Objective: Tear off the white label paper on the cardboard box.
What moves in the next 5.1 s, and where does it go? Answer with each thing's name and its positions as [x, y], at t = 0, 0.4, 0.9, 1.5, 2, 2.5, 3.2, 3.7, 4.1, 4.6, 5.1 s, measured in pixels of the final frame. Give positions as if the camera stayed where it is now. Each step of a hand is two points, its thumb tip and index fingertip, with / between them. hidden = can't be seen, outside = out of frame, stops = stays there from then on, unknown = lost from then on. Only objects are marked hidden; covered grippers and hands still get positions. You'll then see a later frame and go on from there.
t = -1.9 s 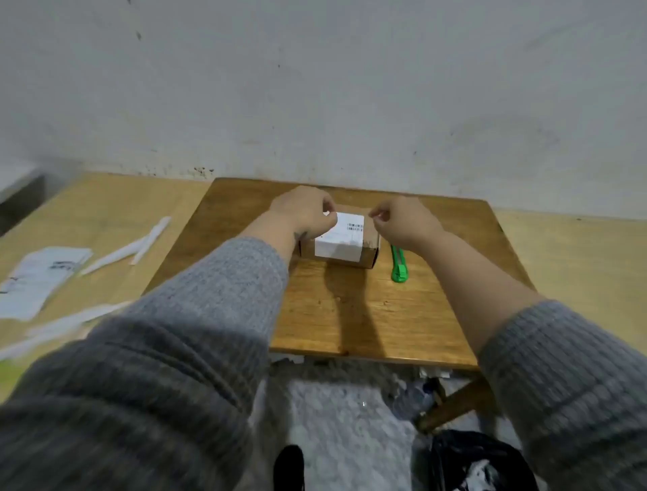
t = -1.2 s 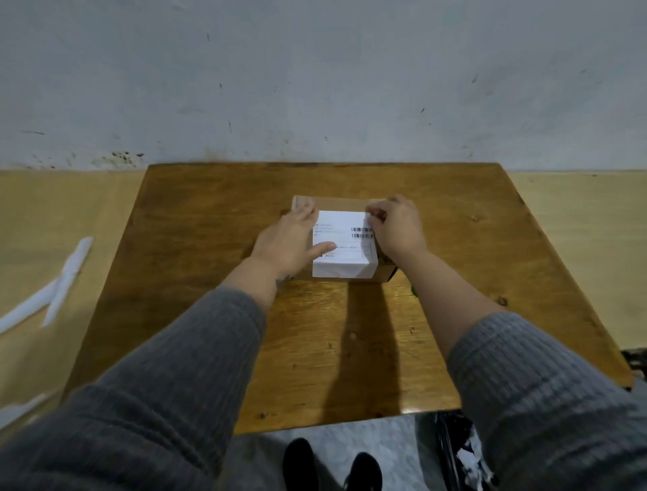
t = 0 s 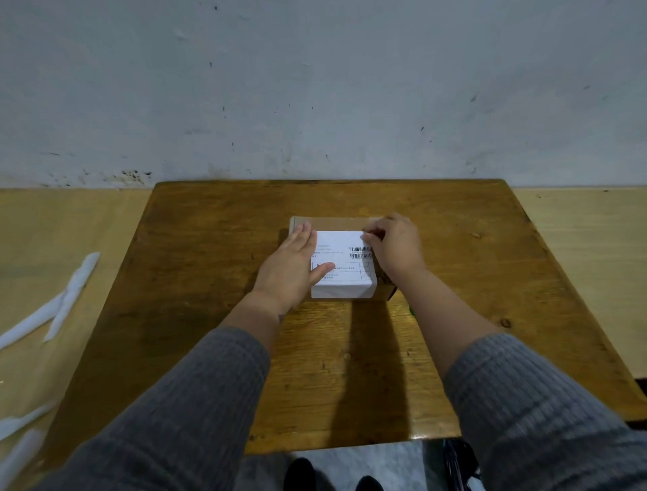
white paper shipping label: [343, 263] [342, 263] [343, 264] [341, 264] [342, 268] [339, 268] [342, 269] [346, 277] [347, 277] [346, 282] [355, 290]
left hand: [332, 257]/[314, 218] [331, 257]/[312, 219] [332, 257]/[314, 220] [326, 298]/[312, 223] [327, 296]/[312, 223] [326, 295]/[311, 222] [324, 283]/[311, 224] [324, 280]/[318, 232] [325, 280]/[321, 233] [324, 278]/[321, 234] [320, 277]/[321, 235]
right hand: [366, 233]/[366, 230] [370, 223]/[365, 226] [359, 235]/[360, 212] [358, 236]/[354, 240] [363, 221]/[366, 196] [348, 240]/[347, 244] [364, 241]/[355, 246] [350, 252]/[348, 245] [353, 258]/[351, 253] [358, 268]/[359, 267] [377, 284]/[375, 281]

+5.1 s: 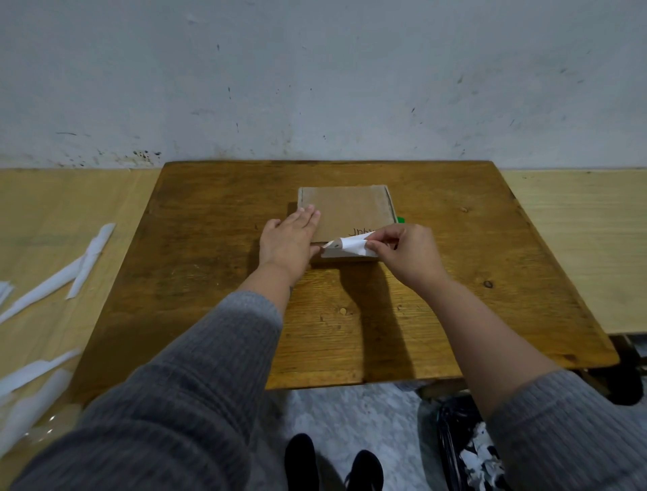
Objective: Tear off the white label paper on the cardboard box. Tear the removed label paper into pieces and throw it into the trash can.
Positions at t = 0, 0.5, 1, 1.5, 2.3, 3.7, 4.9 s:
white paper shipping label: [349, 246] [348, 249] [353, 251] [357, 254] [398, 256] [483, 159] [456, 197]
left hand: [318, 240]/[319, 201] [322, 243]/[333, 209] [327, 240]/[334, 207] [317, 236]/[332, 208] [336, 237]/[339, 201] [470, 150]/[464, 130] [444, 178]/[459, 178]
right hand: [369, 241]/[368, 239] [359, 228]/[358, 203] [358, 242]/[357, 242] [368, 252]/[367, 254] [412, 258]/[411, 260] [515, 159]/[489, 174] [492, 165]/[496, 134]

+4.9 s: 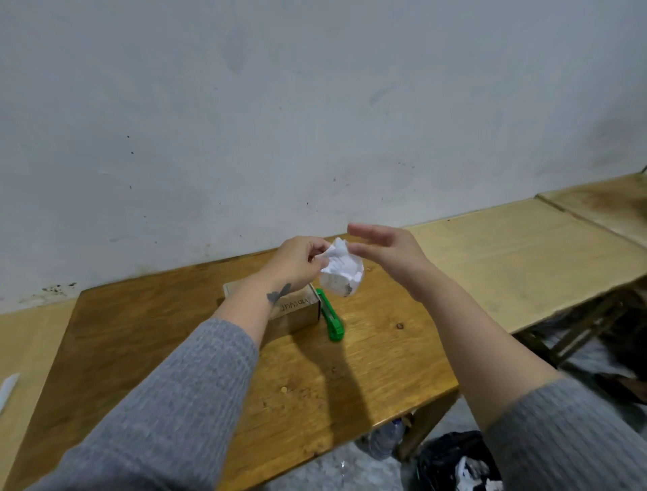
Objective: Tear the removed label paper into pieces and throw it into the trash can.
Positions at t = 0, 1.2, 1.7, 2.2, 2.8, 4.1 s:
white paper shipping label: [341, 268] [515, 344] [533, 387] [497, 408] [443, 488] [613, 410]
left hand: [328, 257]/[338, 254] [497, 341]/[488, 327] [499, 366]/[497, 366] [452, 369]/[465, 378] [399, 422]/[414, 432] [557, 391]/[547, 382]
right hand: [351, 245]/[349, 224] [507, 311]/[511, 321] [500, 357]/[498, 357] [479, 379]/[481, 383] [423, 429]/[413, 426] [564, 379]/[555, 374]

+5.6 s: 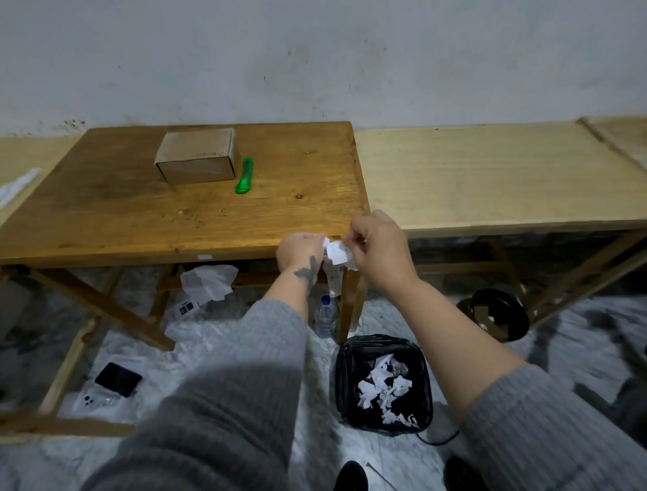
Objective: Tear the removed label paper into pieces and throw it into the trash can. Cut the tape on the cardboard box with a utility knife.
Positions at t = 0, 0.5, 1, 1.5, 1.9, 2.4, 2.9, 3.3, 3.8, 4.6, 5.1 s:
small brown cardboard box: [197, 155] [197, 155] [197, 155] [197, 155] [197, 155] [197, 155] [197, 155] [197, 155] [210, 161] [215, 166] [214, 165]
white paper shipping label: [339, 253] [403, 262] [394, 317] [376, 373] [378, 378] [378, 378] [378, 378] [378, 378] hidden hidden hidden
green utility knife: [246, 175] [246, 175] [246, 175] [246, 175] [246, 175] [246, 175] [246, 175] [246, 175] [247, 177] [252, 143] [239, 137]
left hand: [327, 229]/[326, 236] [346, 264]/[347, 270] [396, 307]/[393, 311] [370, 371]/[370, 367] [366, 375]/[371, 376] [374, 344]/[380, 347] [337, 228]/[343, 233] [219, 173]/[226, 174] [204, 147]/[206, 135] [207, 150]/[209, 138] [205, 149]/[211, 135]
right hand: [351, 243]/[352, 249] [416, 248]/[417, 248] [394, 310]/[400, 309] [379, 375]/[381, 373] [387, 385]/[380, 376] [396, 355]/[389, 352] [361, 235]/[356, 236] [257, 172]/[250, 174] [240, 172]/[252, 173] [235, 148]/[250, 134] [232, 137]/[238, 124]

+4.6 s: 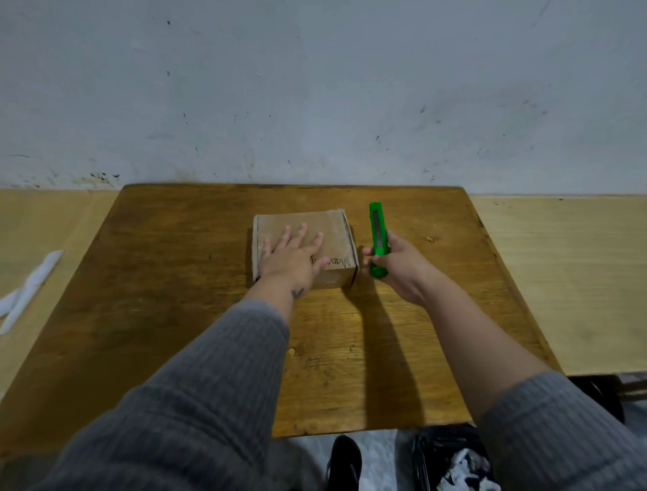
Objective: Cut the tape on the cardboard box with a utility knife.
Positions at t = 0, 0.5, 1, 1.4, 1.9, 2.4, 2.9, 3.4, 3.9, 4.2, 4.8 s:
small brown cardboard box: [304, 249] [305, 248] [305, 249] [306, 249] [308, 247] [307, 244] [306, 242] [302, 249] [323, 258] [324, 252] [329, 249]
green utility knife: [378, 239] [367, 234] [360, 232] [352, 228] [363, 254] [368, 277] [390, 265] [367, 257] [373, 212] [360, 195] [385, 240]
left hand: [327, 255]/[320, 230] [325, 254]/[326, 228] [322, 253]/[324, 229] [323, 254]/[324, 229] [324, 254]/[325, 230] [323, 254]/[324, 230] [328, 254]/[325, 229] [327, 232]/[326, 201] [334, 233]/[321, 204] [333, 230]/[312, 203] [329, 253]/[332, 229]
right hand: [371, 259]/[380, 229] [373, 246]/[374, 223] [361, 237]/[362, 219] [358, 236]/[355, 221] [363, 256]/[362, 238] [368, 280]/[368, 258] [390, 279]/[401, 247] [361, 270]/[365, 262] [372, 221]/[382, 201] [362, 204]/[367, 185] [399, 255]/[393, 235]

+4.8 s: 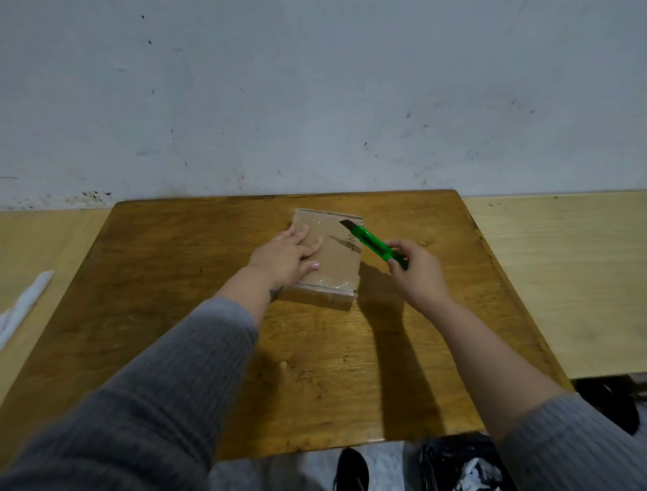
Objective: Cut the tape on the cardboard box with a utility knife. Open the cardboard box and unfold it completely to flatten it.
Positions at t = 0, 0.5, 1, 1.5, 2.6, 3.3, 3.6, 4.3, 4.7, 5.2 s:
small brown cardboard box: [325, 256] [320, 258] [320, 259] [321, 259] [322, 260] [323, 259] [324, 258] [323, 257] [327, 254] [281, 258]
green utility knife: [377, 245] [330, 289] [300, 287] [311, 291] [383, 306] [409, 277] [398, 260] [391, 265] [386, 269] [386, 269]
left hand: [319, 261]/[322, 236] [295, 262]/[312, 242] [295, 262]/[304, 231] [294, 262]/[304, 232] [332, 278]/[317, 239] [332, 277]/[317, 238] [331, 277]/[316, 237] [333, 273]/[317, 235] [357, 286]/[315, 231] [309, 278]/[292, 233]
right hand: [391, 260]/[384, 240] [365, 285]/[340, 265] [342, 283]/[315, 267] [353, 282]/[319, 260] [420, 303]/[391, 282] [410, 271]/[414, 249] [401, 280]/[406, 249] [368, 238]/[366, 221] [345, 217]/[342, 212] [328, 255]/[332, 250]

